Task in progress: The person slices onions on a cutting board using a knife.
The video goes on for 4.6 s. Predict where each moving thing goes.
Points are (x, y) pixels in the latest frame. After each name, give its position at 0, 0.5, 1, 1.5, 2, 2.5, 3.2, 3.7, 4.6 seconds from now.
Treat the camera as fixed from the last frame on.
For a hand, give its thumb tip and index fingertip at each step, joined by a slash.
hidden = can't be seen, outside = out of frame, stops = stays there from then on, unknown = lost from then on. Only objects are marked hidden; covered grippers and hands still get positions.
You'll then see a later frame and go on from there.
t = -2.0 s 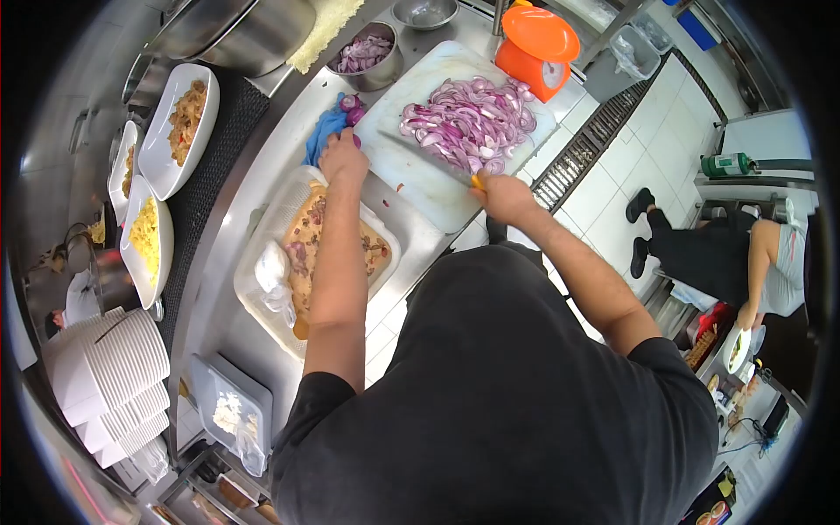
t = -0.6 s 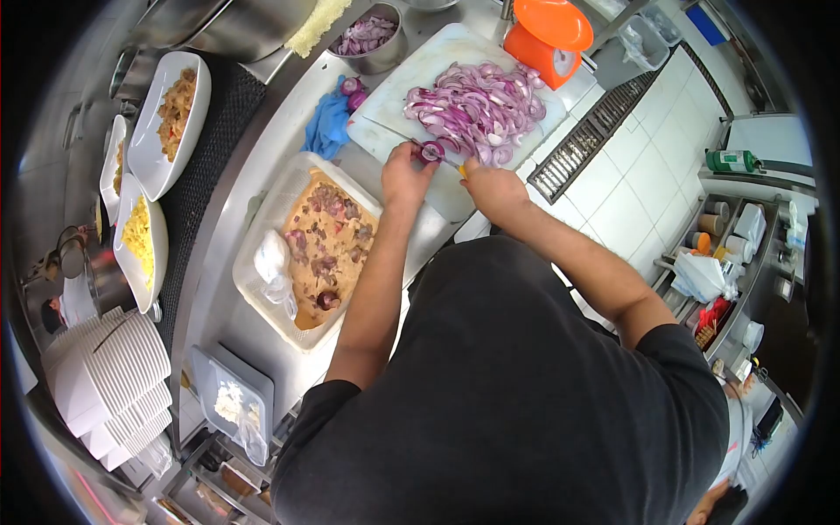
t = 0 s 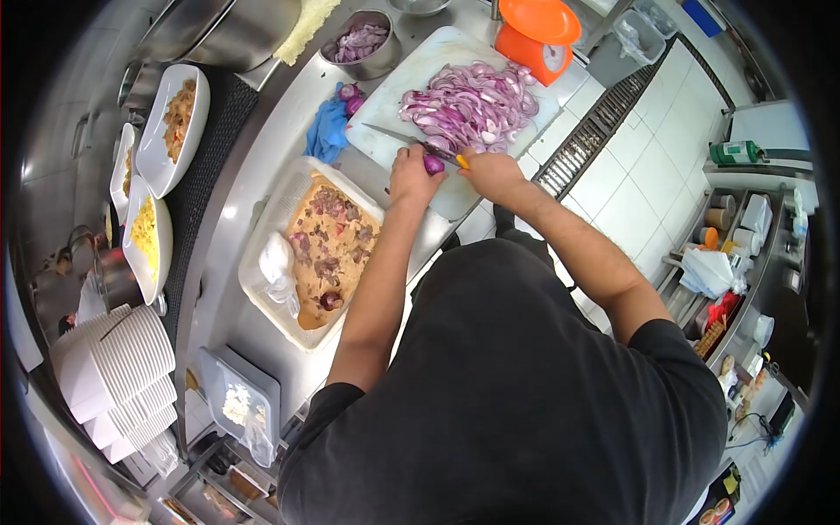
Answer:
right hand: (461, 173)/(472, 162) (457, 181)/(467, 169) (454, 182)/(464, 171) (455, 182)/(462, 172) (453, 185)/(461, 175) (458, 181)/(470, 169) (460, 183)/(471, 171) (461, 181)/(466, 173) (455, 188)/(465, 178)

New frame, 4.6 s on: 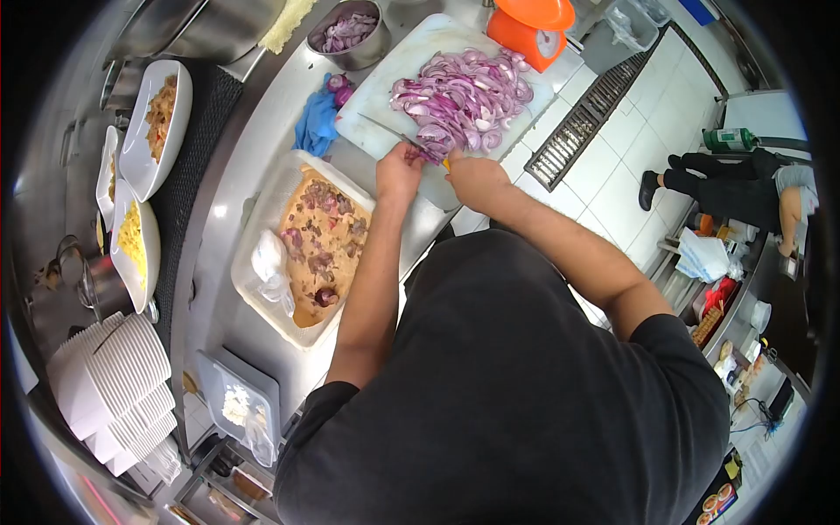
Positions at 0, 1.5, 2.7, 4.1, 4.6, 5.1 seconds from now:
knife with yellow-orange handle: (409, 140) (436, 170) (435, 133) (415, 132) stops
peeled red onion: (416, 155) (432, 130) (422, 147) (427, 148) (432, 150) (427, 141)
left hand: (422, 158)/(417, 153) (444, 141)/(429, 124) (430, 159)/(414, 134) (435, 158)/(420, 142) (427, 156)/(423, 144) (435, 150)/(415, 137)
right hand: (450, 177)/(460, 166) (464, 194)/(474, 182) (473, 163)/(483, 150) (454, 167)/(465, 157) (449, 165)/(458, 155) (456, 166)/(468, 154)

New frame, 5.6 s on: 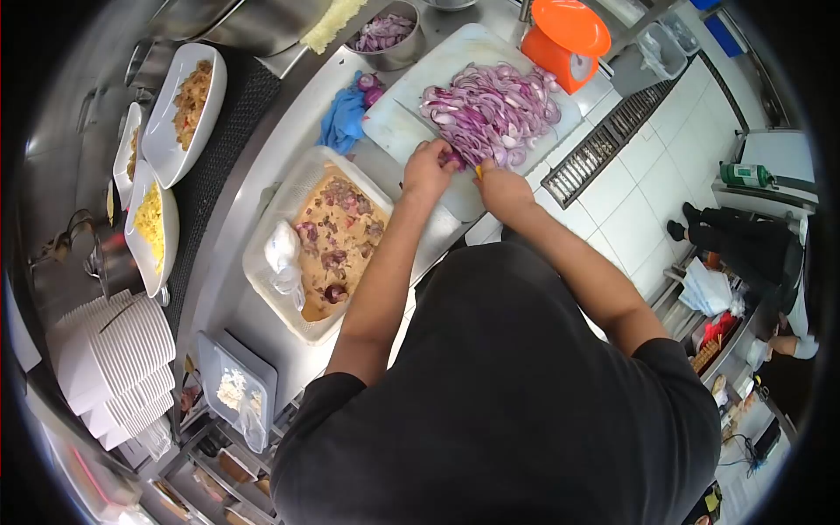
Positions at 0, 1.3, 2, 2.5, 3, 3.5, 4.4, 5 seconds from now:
knife with yellow-orange handle: (445, 140) (442, 140) (442, 140) (443, 145) (443, 142) (440, 146) (462, 163) (462, 146)
peeled red onion: (374, 96) (374, 96) (374, 96) (374, 96) (374, 96) (374, 96) (375, 89) (416, 133)
left hand: (455, 164)/(448, 152) (453, 163)/(445, 154) (450, 162)/(445, 155) (451, 163)/(445, 156) (452, 163)/(445, 156) (452, 163)/(444, 156) (382, 95)/(367, 86) (426, 146)/(410, 135)
right hand: (479, 183)/(490, 175) (474, 181)/(487, 172) (473, 183)/(486, 173) (475, 188)/(488, 178) (473, 185)/(487, 173) (468, 188)/(484, 180) (499, 196)/(510, 186) (495, 182)/(510, 177)

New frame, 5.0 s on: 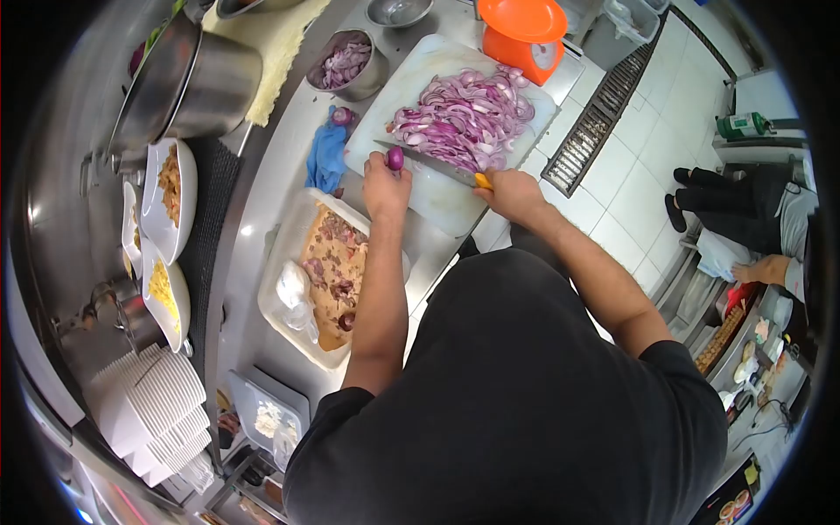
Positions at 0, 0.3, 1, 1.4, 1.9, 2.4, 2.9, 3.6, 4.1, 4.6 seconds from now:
knife with yellow-orange handle: (438, 164) (436, 166) (425, 164) (420, 175) (409, 169) (420, 167) (419, 171) stops
peeled red onion: (394, 159) (397, 159) (425, 182) (426, 181) (423, 180) (432, 189) stops
left hand: (405, 170)/(387, 162) (407, 176)/(387, 163) (429, 196)/(415, 177) (434, 192)/(420, 183) (434, 189)/(417, 176) (440, 195)/(423, 176) (436, 195)/(426, 180) stops
right hand: (477, 193)/(492, 185) (477, 195)/(491, 187) (468, 200)/(482, 189) (465, 209)/(477, 198) (451, 199)/(462, 189) (462, 200)/(473, 187) (458, 204)/(468, 190) (455, 206)/(466, 193) stops

